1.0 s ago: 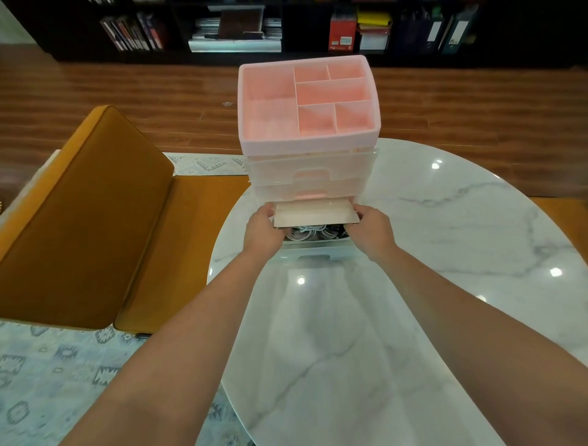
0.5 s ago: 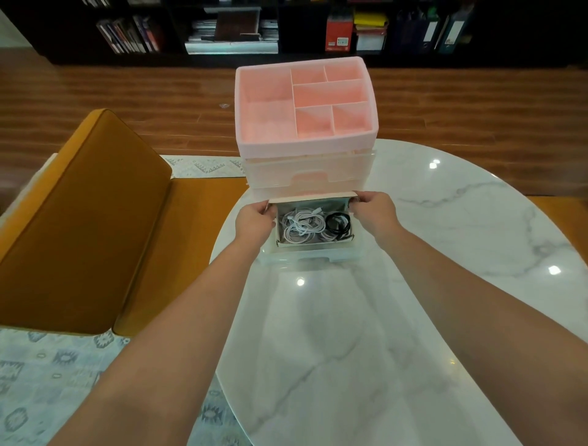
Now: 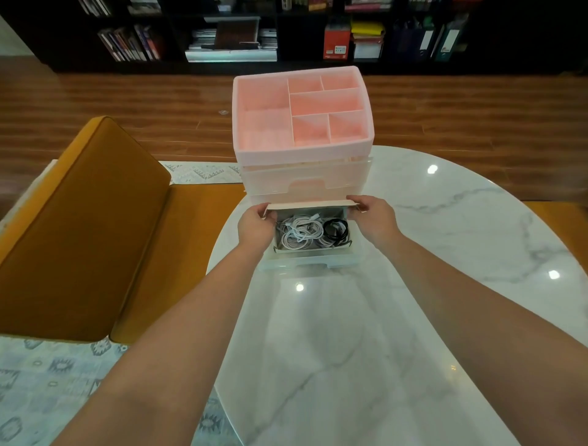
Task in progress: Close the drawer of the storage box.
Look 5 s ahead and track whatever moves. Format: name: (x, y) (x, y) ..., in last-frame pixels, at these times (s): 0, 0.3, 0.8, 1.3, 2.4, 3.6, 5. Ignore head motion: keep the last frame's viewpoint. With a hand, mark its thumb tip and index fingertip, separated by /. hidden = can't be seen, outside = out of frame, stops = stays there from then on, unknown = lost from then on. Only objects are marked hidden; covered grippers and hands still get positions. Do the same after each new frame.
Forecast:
left hand: (273, 211)/(273, 204) (270, 226)/(274, 211) (285, 244)/(278, 221) (288, 238)/(277, 224) (273, 236)/(273, 226) (279, 249)/(278, 225) (270, 248)/(254, 235)
right hand: (348, 209)/(348, 195) (359, 219)/(348, 206) (356, 242)/(347, 220) (348, 235)/(350, 237) (359, 236)/(358, 240) (355, 244)/(363, 239) (355, 242)/(364, 244)

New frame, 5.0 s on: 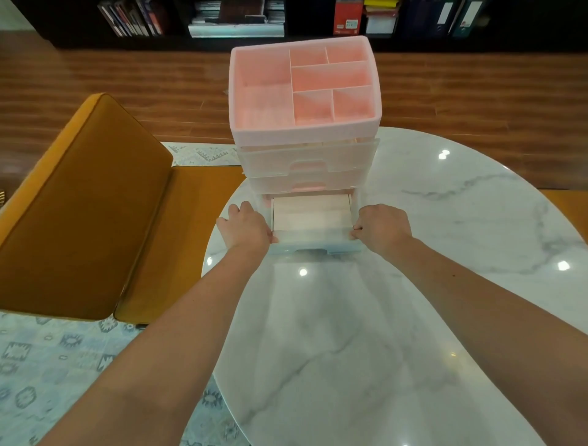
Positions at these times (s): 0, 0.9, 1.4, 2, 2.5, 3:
left hand: (269, 232)/(254, 219) (278, 233)/(278, 203) (290, 233)/(279, 202) (299, 234)/(296, 204) (297, 225)/(297, 205) (299, 223)/(298, 211)
right hand: (358, 229)/(367, 231) (350, 225)/(347, 212) (347, 226)/(328, 207) (337, 234)/(331, 215) (340, 224)/(333, 217) (345, 231)/(336, 223)

